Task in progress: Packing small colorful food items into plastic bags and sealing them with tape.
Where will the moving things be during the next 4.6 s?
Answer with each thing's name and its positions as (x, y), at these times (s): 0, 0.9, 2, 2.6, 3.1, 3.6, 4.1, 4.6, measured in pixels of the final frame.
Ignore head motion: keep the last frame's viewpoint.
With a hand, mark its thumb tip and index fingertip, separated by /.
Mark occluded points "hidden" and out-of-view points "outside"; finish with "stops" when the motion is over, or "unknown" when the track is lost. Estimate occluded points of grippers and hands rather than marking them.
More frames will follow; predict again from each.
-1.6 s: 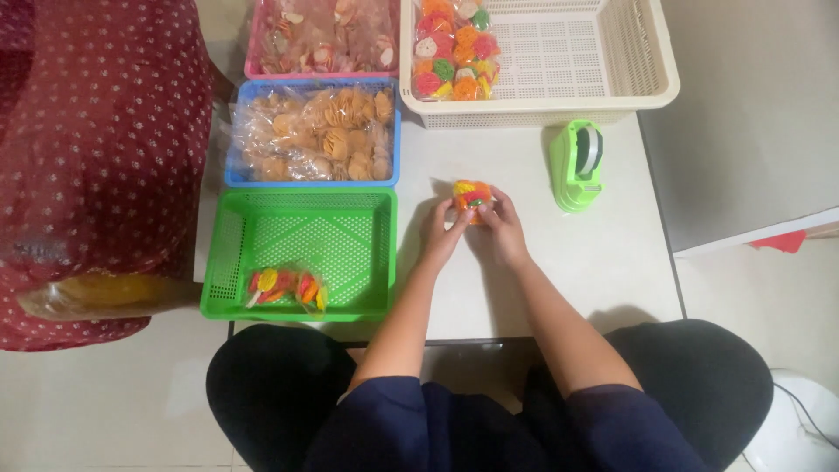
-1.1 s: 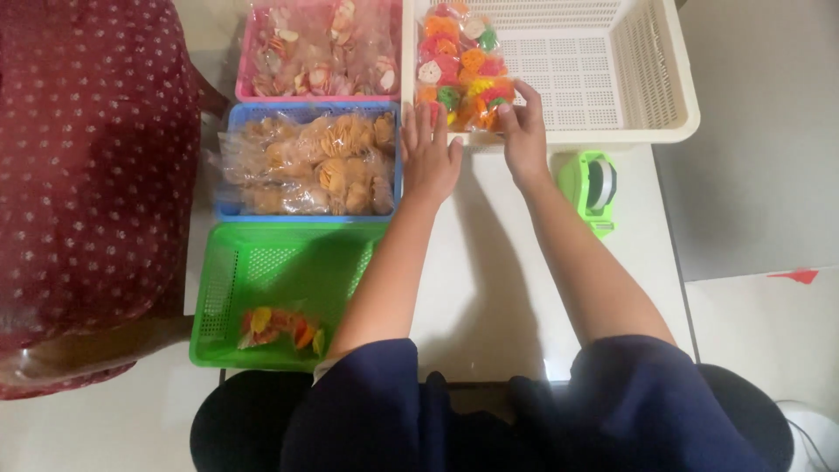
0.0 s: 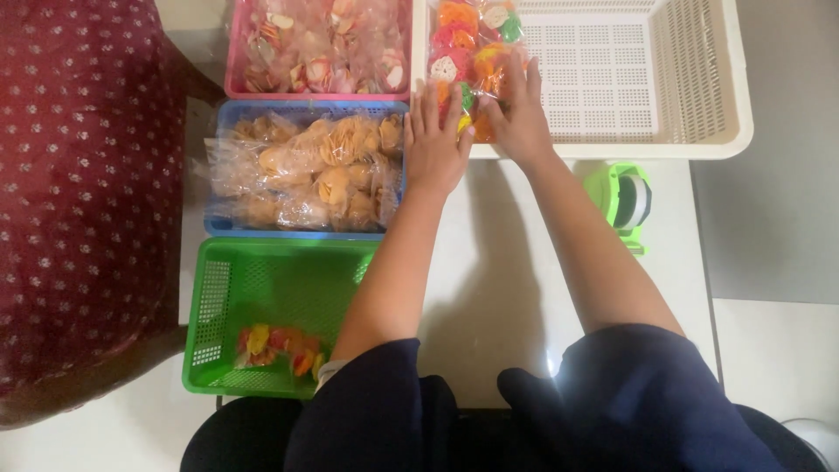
clear bag of red, yellow and green crackers: (305, 358) (305, 358) (313, 316) (345, 287) (440, 274) (487, 290) stops
left hand: (469, 130)/(454, 86) (406, 208)/(401, 189) (301, 286)/(306, 284) (337, 238)/(333, 229) (433, 218)/(421, 208) (482, 282)/(475, 236) (488, 267)/(483, 258) (484, 266)/(477, 254)
right hand: (487, 102)/(509, 54) (449, 199)/(442, 190) (336, 312)/(336, 293) (370, 284)/(380, 281) (468, 264)/(476, 266) (516, 246)/(520, 232) (483, 276)/(485, 253) (495, 256)/(487, 249)

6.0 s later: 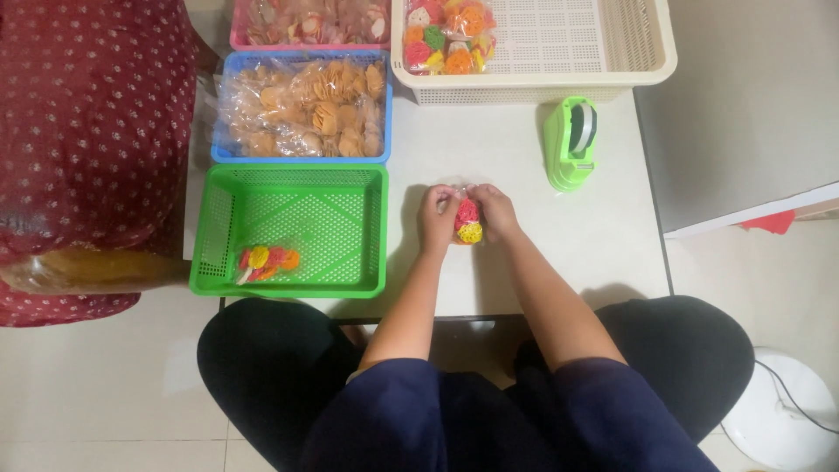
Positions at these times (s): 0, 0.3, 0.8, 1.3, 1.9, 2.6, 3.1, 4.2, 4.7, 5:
left hand: (458, 195)/(453, 191) (468, 199)/(465, 197) (473, 202)/(465, 193) (470, 195)/(463, 191) (466, 189)/(463, 185) (467, 190)/(463, 185) (470, 202)/(464, 196) (460, 203)/(461, 198) (471, 205)/(463, 191) (478, 210)/(466, 191)

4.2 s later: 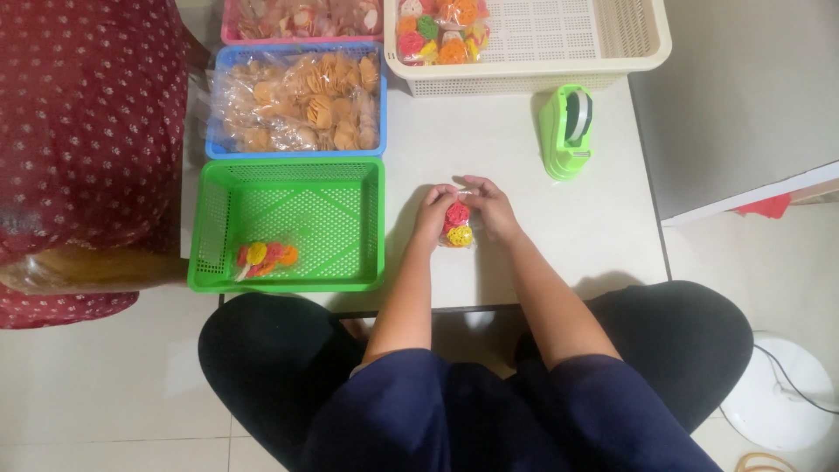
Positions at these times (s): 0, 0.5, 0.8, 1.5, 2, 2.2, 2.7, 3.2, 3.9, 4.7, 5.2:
clear bag of red, yellow and green crackers: (458, 222) (459, 219) (467, 214) (460, 211) (463, 214) (462, 213) (466, 215) (465, 203) stops
left hand: (456, 197)/(457, 191) (467, 198)/(458, 185) (474, 203)/(461, 185) (471, 199)/(463, 184) (473, 196)/(463, 182) (467, 185)/(462, 188) (469, 184)/(463, 192) (468, 181)/(461, 175) (466, 181)/(456, 175) (459, 176)/(449, 179) (461, 175)/(449, 181)
right hand: (458, 195)/(461, 180) (468, 189)/(465, 185) (470, 187)/(467, 186) (471, 199)/(462, 190) (471, 203)/(464, 195) (473, 205)/(466, 199) (474, 207)/(465, 198) (475, 199)/(467, 186) (474, 199)/(466, 186) (569, 145)/(576, 149) (575, 153)/(581, 151)

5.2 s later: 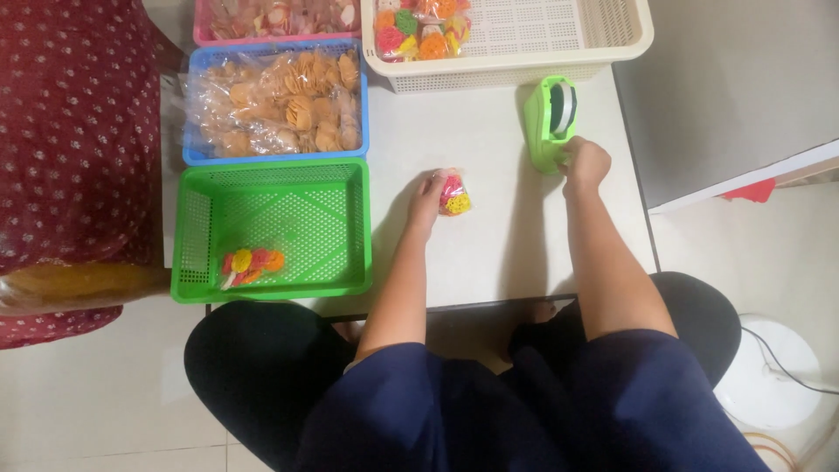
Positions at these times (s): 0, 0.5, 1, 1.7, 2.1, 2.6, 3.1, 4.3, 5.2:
clear bag of red, yellow and green crackers: (454, 194) (453, 195) (453, 192) (453, 196) (455, 194) (445, 185) (451, 181) (455, 195) (439, 183)
left hand: (450, 169)/(438, 176) (448, 171)/(440, 176) (448, 169)/(438, 177) (445, 175)/(439, 179) (449, 175)/(440, 175) (439, 169)/(433, 172) (443, 175)/(430, 166) (455, 181)/(444, 174) (443, 179)/(422, 180)
right hand: (566, 144)/(572, 142) (561, 173)/(556, 176) (456, 172)/(450, 164) (448, 179)/(479, 161) (462, 167)/(477, 166) (436, 201)/(447, 182) (456, 183)/(459, 166) (462, 184)/(466, 163) (461, 185)/(461, 172)

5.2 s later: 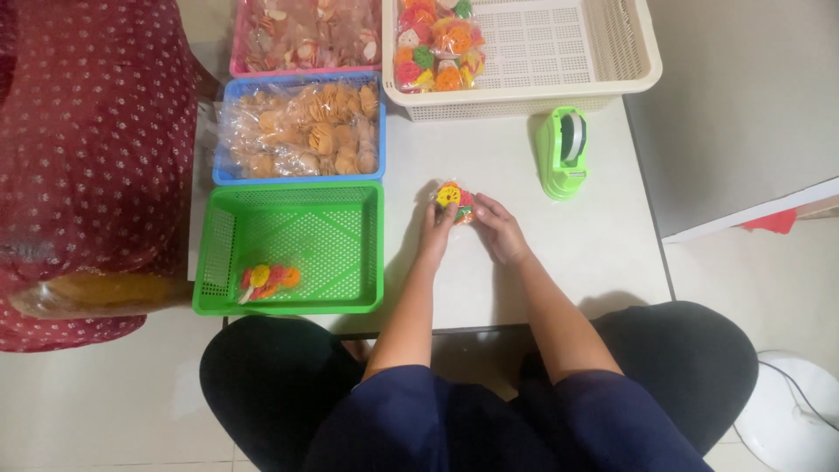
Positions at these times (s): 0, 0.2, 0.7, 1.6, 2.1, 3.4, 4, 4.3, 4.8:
clear bag of red, yellow and green crackers: (454, 203) (459, 207) (465, 211) (465, 206) (467, 207) (459, 202) (461, 207) (462, 194) (436, 35)
left hand: (458, 199)/(438, 200) (465, 208)/(442, 202) (463, 202)/(443, 201) (452, 198)/(438, 201) (455, 200)/(439, 202) (461, 198)/(441, 200) (474, 211)/(441, 189) (471, 200)/(446, 189) (435, 64)/(416, 46)
right hand: (475, 205)/(476, 193) (475, 206)/(471, 196) (494, 203)/(488, 203) (499, 191)/(490, 193) (475, 207)/(478, 194) (489, 208)/(482, 207) (476, 207)/(478, 195) (476, 187)/(488, 180) (449, 53)/(454, 27)

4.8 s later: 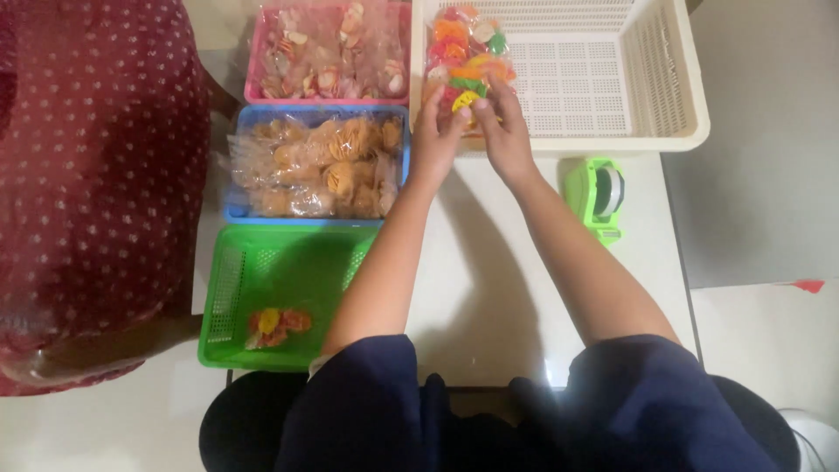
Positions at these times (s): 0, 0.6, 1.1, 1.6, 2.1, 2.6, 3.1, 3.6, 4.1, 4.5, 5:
clear bag of red, yellow and green crackers: (469, 89) (439, 38) (435, 29) outside outside outside hidden hidden hidden hidden hidden
clear bag of orange, pink and yellow crackers: (278, 325) (278, 325) (278, 325) (278, 325) (278, 325) (278, 325) (278, 325) (269, 313) (306, 313) (321, 280) (409, 247)
left hand: (464, 115)/(443, 90) (435, 50)/(423, 28) (427, 62)/(422, 30) (431, 23)/outside (441, 33)/(434, 15) (445, 54)/(443, 29) (373, 177)/(380, 174) (311, 287)/(317, 294) (299, 307)/(312, 311) (309, 251)/(317, 246) (385, 198)/(387, 185)
right hand: (480, 106)/(488, 77) (468, 78)/(479, 43) (463, 85)/(478, 55) (475, 39)/(483, 19) (465, 27)/(450, 27) (480, 56)/(470, 26) (412, 188)/(396, 180) (339, 299)/(332, 286) (329, 301)/(332, 296) (353, 274)/(355, 269) (428, 226)/(428, 220)

